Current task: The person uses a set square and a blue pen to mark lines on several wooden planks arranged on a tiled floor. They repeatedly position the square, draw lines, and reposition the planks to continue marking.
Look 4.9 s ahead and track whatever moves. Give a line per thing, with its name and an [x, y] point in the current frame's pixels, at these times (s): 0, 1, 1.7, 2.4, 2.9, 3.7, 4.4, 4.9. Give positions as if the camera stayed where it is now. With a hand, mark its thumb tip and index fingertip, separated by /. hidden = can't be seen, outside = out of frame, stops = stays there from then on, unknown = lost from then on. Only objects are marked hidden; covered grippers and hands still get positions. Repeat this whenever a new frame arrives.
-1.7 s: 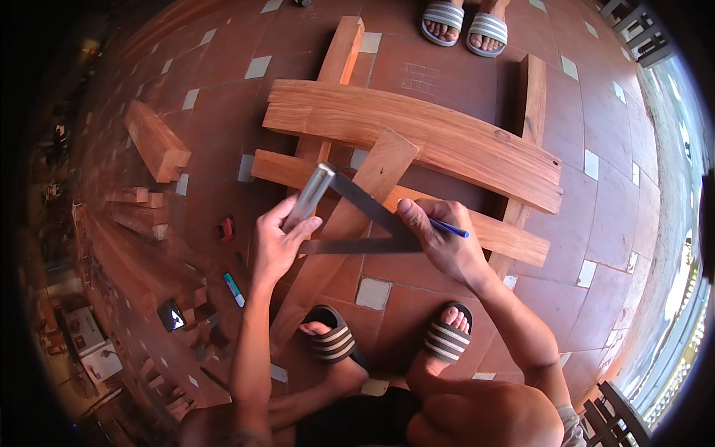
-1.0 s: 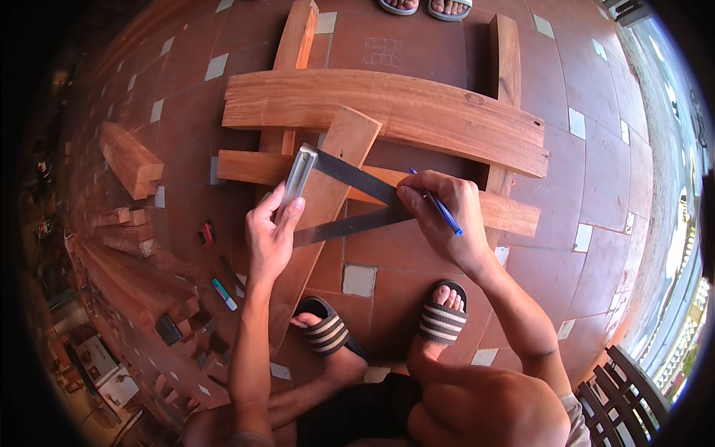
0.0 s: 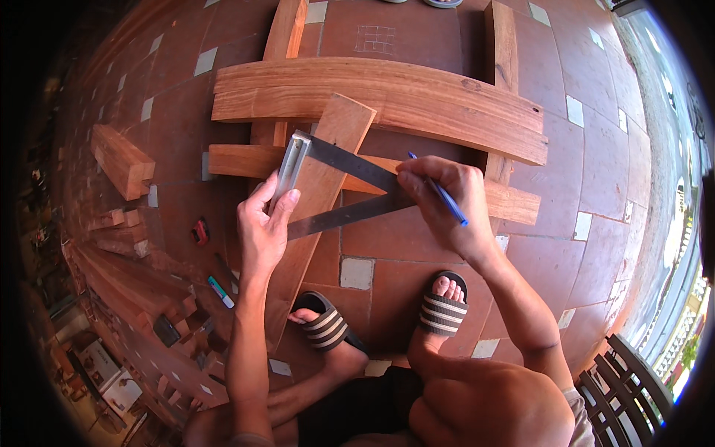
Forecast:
metal set square: [342, 161] [347, 161] [340, 162] [364, 173] [370, 156] [370, 151] [360, 149] [383, 137]
blue pen: [442, 194] [396, 117] [385, 143] [478, 313] [489, 402] [523, 196] [393, 112] [416, 96]
left hand: [296, 188]/[288, 167] [301, 190]/[292, 168] [301, 192]/[293, 173] [311, 194]/[307, 174] [314, 175]/[309, 157] [317, 173]/[311, 155] [316, 177]/[307, 153] [329, 168]/[318, 147]
right hand: [409, 169]/[405, 166] [356, 118]/[351, 115] [356, 143]/[358, 138] [406, 341]/[378, 326] outside [449, 199]/[441, 205] [362, 120]/[355, 112] [379, 106]/[368, 104]

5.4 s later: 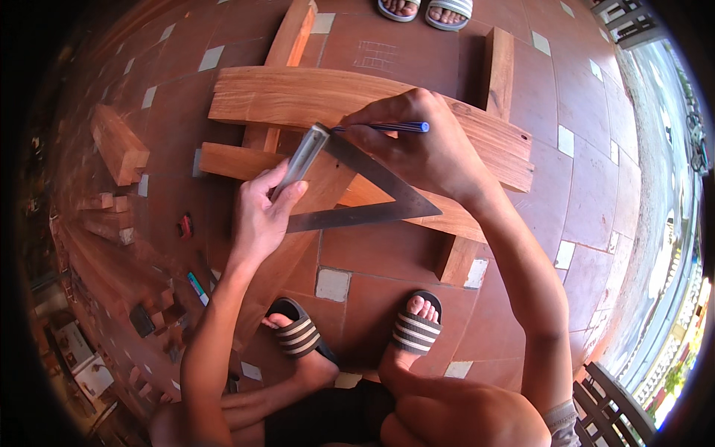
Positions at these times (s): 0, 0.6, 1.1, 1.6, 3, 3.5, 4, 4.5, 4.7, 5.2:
metal set square: [360, 163] [357, 165] [360, 158] [360, 158] [362, 156] [357, 155] [365, 154] [352, 229] [348, 278] [359, 274]
blue pen: [389, 127] [427, 174] [477, 163] [472, 154] [396, 121] [398, 135] [435, 149] [419, 260] [413, 282] [443, 274]
thick wooden plank with chalk mark: [311, 207] [311, 207] [311, 207] [311, 207] [311, 207] [311, 207] [311, 207] [311, 207] [308, 226] [292, 243]
left hand: [303, 184]/[298, 157] [303, 183]/[299, 164] [305, 173]/[302, 152] [305, 173]/[303, 151] [308, 176]/[301, 154] [307, 175]/[302, 153] [315, 176]/[311, 157] [288, 219]/[284, 196] [306, 260]/[294, 232] [268, 208]/[266, 217]
right hand: [357, 134]/[350, 123] [407, 173]/[405, 164] [448, 157]/[444, 150] [443, 150]/[439, 141] [365, 121]/[360, 113] [371, 134]/[364, 124] [403, 142]/[399, 131] [388, 243]/[399, 250] [379, 278]/[396, 280] [408, 256]/[423, 266]

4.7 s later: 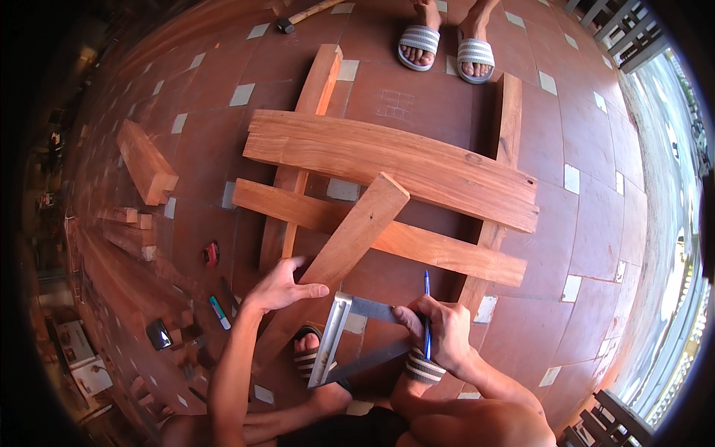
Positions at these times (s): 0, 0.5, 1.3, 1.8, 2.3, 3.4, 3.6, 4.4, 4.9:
metal set square: [369, 311] [378, 307] [387, 302] [383, 296] [394, 285] [355, 233] [352, 226] [361, 224] [367, 224]
blue pen: [427, 315] [453, 308] [461, 302] [443, 302] [459, 294] [411, 255] [410, 254] [424, 257] [410, 211]
thick wooden plank with chalk mark: [333, 263] [318, 277] [333, 280] [343, 276] [338, 264] [334, 250] stops
left hand: [331, 293]/[319, 268] [299, 245]/[295, 253] [328, 315]/[318, 283] [318, 327]/[308, 291] [326, 308]/[301, 284] [308, 250]/[309, 227] [320, 240]/[315, 215] [325, 232]/[319, 213] [329, 233]/[322, 211]
right hand: [396, 311]/[412, 313] [423, 292]/[436, 301] [435, 287]/[445, 298] [413, 293]/[430, 299] [428, 283]/[442, 292] [388, 242]/[393, 250] [388, 240]/[390, 243] [402, 244]/[402, 243] [379, 207]/[378, 201]

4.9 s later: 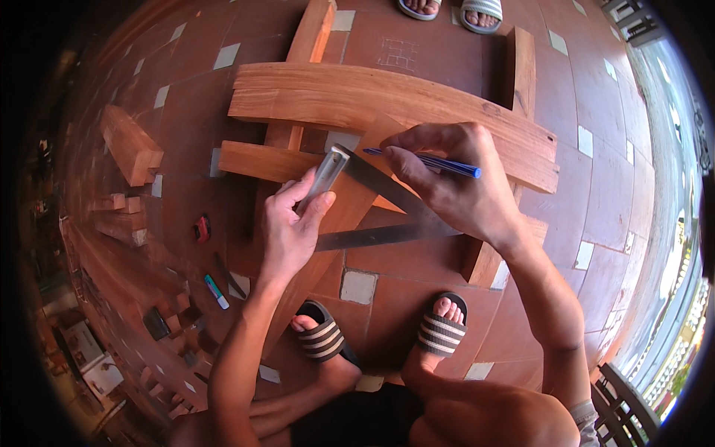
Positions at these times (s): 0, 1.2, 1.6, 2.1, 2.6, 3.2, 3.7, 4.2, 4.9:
metal set square: [373, 181] [370, 181] [383, 165] [379, 165] [377, 164] [389, 153] [389, 154] [388, 152] [380, 196]
blue pen: [430, 162] [451, 199] [501, 188] [497, 172] [429, 147] [511, 180] [503, 158] [438, 120] [444, 231]
left hand: [330, 193]/[320, 168] [325, 193]/[317, 170] [334, 170]/[323, 148] [332, 171]/[321, 148] [339, 172]/[326, 149] [343, 158]/[332, 135] [346, 162]/[328, 136] [345, 160]/[334, 139] [330, 208]/[327, 179]
right hand: [394, 156]/[391, 150] [428, 193]/[431, 180] [469, 182]/[468, 174] [464, 166]/[463, 158] [406, 142]/[402, 140] [487, 169]/[482, 165] [479, 150]/[474, 142] [406, 119]/[400, 110] [420, 216]/[428, 220]

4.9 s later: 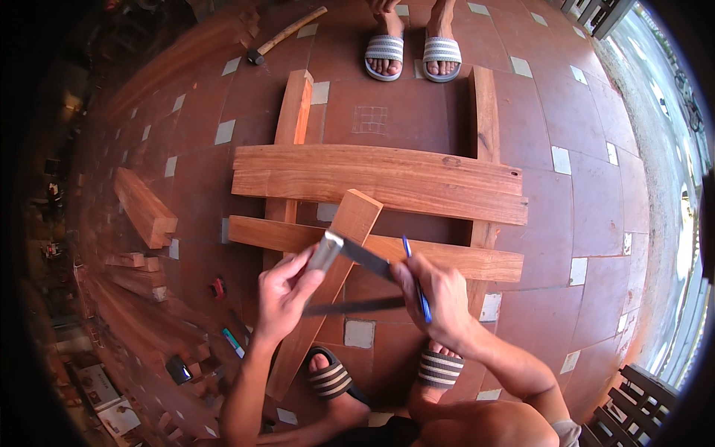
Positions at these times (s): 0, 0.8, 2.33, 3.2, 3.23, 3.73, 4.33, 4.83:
metal set square: [360, 257] [362, 303] [351, 235] [358, 239] [359, 239] [344, 268] [358, 236] [358, 236]
blue pen: [417, 279] [427, 306] [414, 258] [421, 215] [413, 216] [461, 200] [472, 200] [460, 199]
thick wooden plank with chalk mark: [325, 286] [324, 275] [329, 265] stops
left hand: [320, 270]/[317, 246] [326, 316]/[297, 296] [316, 251]/[306, 235] [318, 254]/[309, 236] [319, 254]/[310, 236] [308, 278]/[304, 260] [316, 252]/[308, 231] [316, 251]/[309, 231]
right hand: [393, 270]/[403, 272] [395, 302]/[407, 305] [391, 246]/[394, 246] [392, 211]/[386, 208] [387, 211]/[381, 208] [432, 190]/[427, 186] [446, 189]/[440, 185] [429, 190]/[424, 185]

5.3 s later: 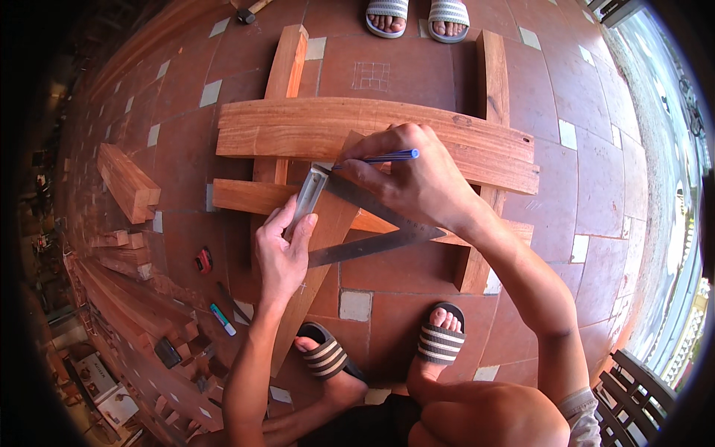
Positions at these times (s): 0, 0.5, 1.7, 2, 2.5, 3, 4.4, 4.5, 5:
metal set square: [357, 197] [356, 198] [373, 168] [366, 165] [366, 164] [355, 270] [380, 311] stops
blue pen: [382, 158] [400, 160] [473, 127] [410, 128] [432, 152] [417, 286] [429, 319] [425, 322] [423, 322]
thick wooden plank with chalk mark: [327, 232] [327, 232] [327, 232] [327, 232] [327, 232] [327, 232] [371, 209] [373, 210] [381, 211]
left hand: [310, 214]/[300, 193] [307, 214]/[299, 195] [324, 183]/[309, 161] [324, 182]/[310, 161] [326, 183]/[311, 164] [287, 283]/[283, 249] [328, 241]/[326, 186] [324, 242]/[326, 185] [317, 241]/[319, 184]
right hand: [356, 167]/[351, 159] [372, 173]/[368, 166] [435, 123]/[432, 121] [381, 129]/[375, 123] [409, 152]/[404, 146] [393, 273]/[402, 278] [404, 315]/[412, 315] stops

